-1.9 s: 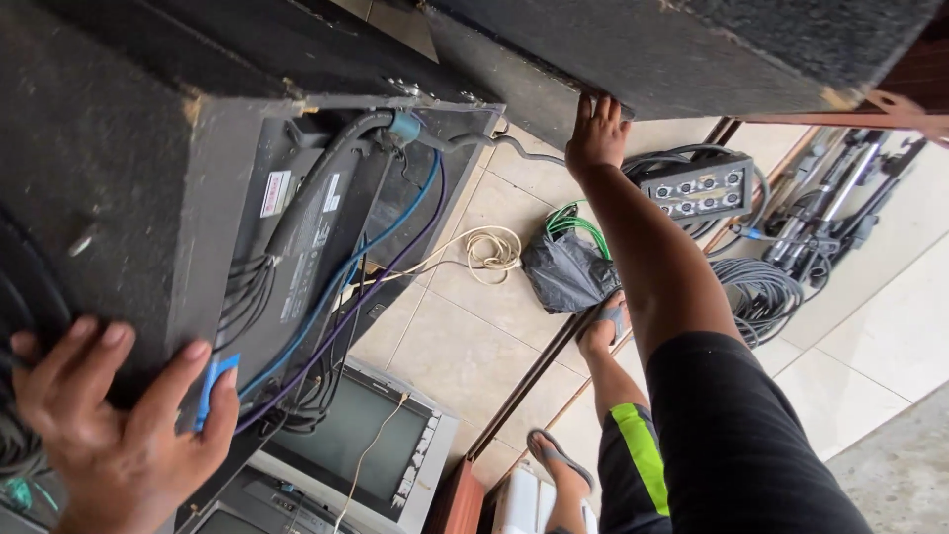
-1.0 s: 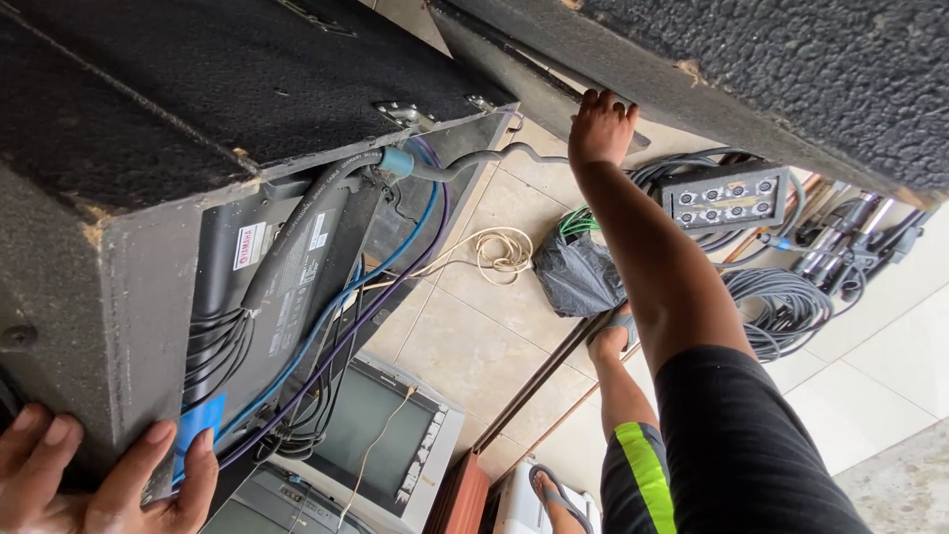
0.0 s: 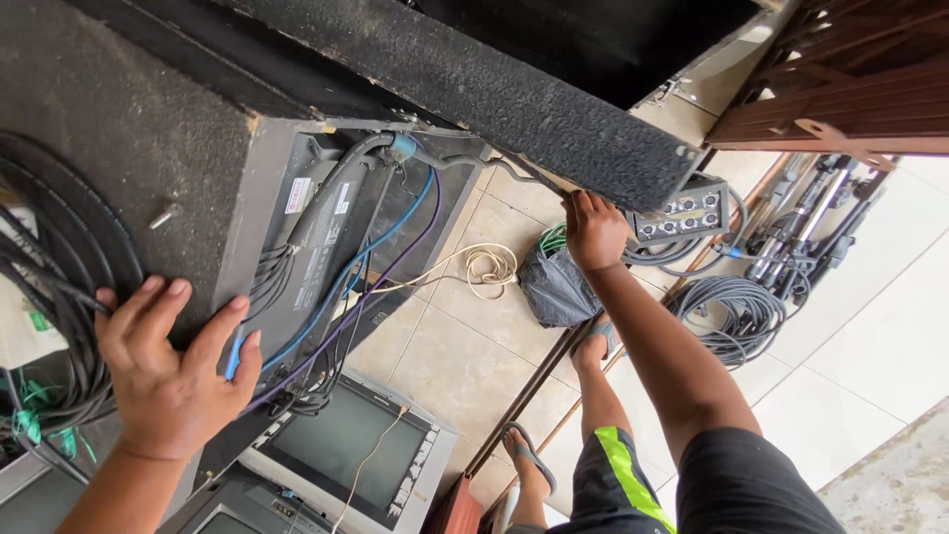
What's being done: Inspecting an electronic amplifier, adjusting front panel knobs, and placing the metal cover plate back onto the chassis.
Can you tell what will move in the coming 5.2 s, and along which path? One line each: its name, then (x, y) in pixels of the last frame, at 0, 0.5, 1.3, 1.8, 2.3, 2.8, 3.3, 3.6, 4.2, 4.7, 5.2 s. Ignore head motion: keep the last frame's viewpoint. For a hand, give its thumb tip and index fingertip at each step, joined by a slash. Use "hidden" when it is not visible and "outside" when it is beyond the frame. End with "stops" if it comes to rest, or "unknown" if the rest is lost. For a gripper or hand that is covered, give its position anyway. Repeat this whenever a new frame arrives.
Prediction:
dark square metal cover plate: (526, 168) (621, 300) outside outside outside outside outside outside outside outside outside
left hand: (250, 329)/(243, 309) (238, 343)/(237, 311) outside outside outside outside outside outside outside outside outside
right hand: (566, 201)/(574, 204) (702, 388)/(709, 385) outside outside outside outside outside outside outside outside outside

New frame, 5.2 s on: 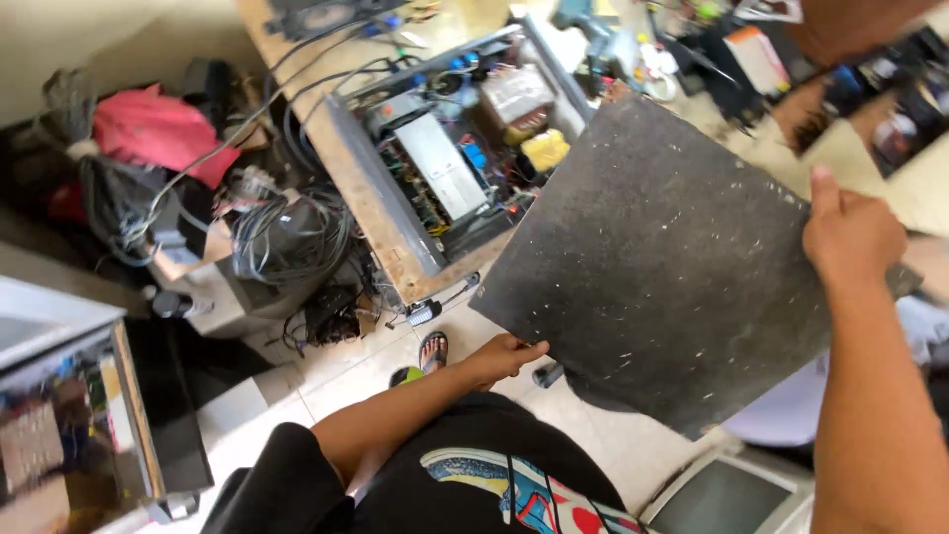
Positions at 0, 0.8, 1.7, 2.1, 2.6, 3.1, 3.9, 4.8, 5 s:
dark square metal cover plate: (667, 260) (532, 118) (541, 123) (576, 113) (618, 136) (625, 135) (612, 136) (538, 103) (524, 107)
left hand: (549, 344)/(538, 359) (552, 228)/(552, 251) (553, 232)/(560, 259) (539, 255)/(533, 252) (351, 114)/(364, 115) (340, 106)/(361, 108) (340, 112)/(354, 118) (535, 232)/(539, 245) (520, 229)/(535, 245)
right hand: (823, 167)/(824, 215) (493, 6)/(522, 26) outside/(597, 30) outside/(662, 22) outside/(704, 37) (694, 22)/(710, 56) (684, 11)/(708, 51) outside outside

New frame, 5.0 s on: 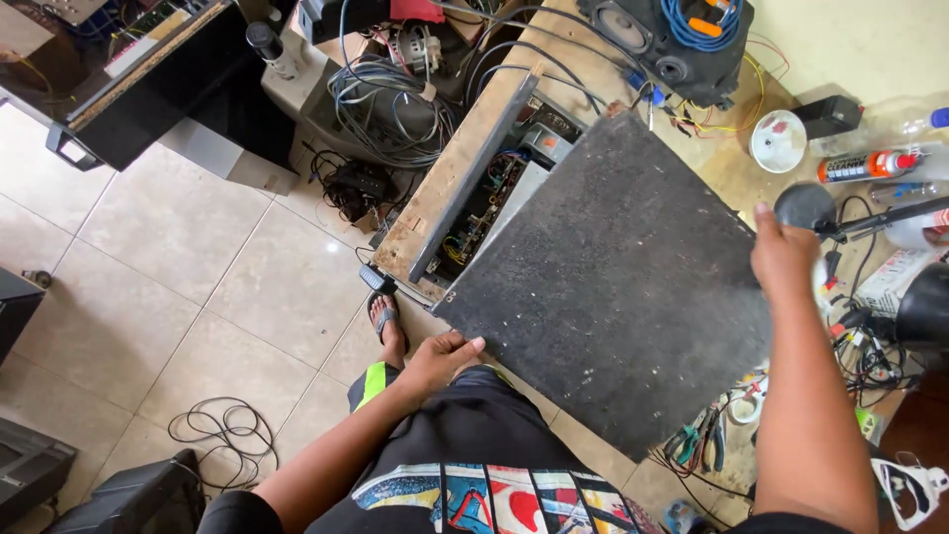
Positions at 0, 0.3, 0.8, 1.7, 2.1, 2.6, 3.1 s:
dark square metal cover plate: (615, 279) (578, 267) (573, 241) (571, 246) (581, 240) (579, 248) (589, 247)
left hand: (483, 340)/(475, 364) (462, 315)/(458, 340) (474, 295)/(461, 305) (467, 302)/(445, 327) (461, 304)/(444, 325) (443, 293)/(430, 321) (435, 281)/(422, 312)
right hand: (760, 206)/(767, 250) (687, 167)/(692, 206) (669, 154)/(689, 180) (661, 188)/(690, 207) (651, 188)/(669, 187) (662, 432)/(655, 437) (625, 398)/(612, 394)

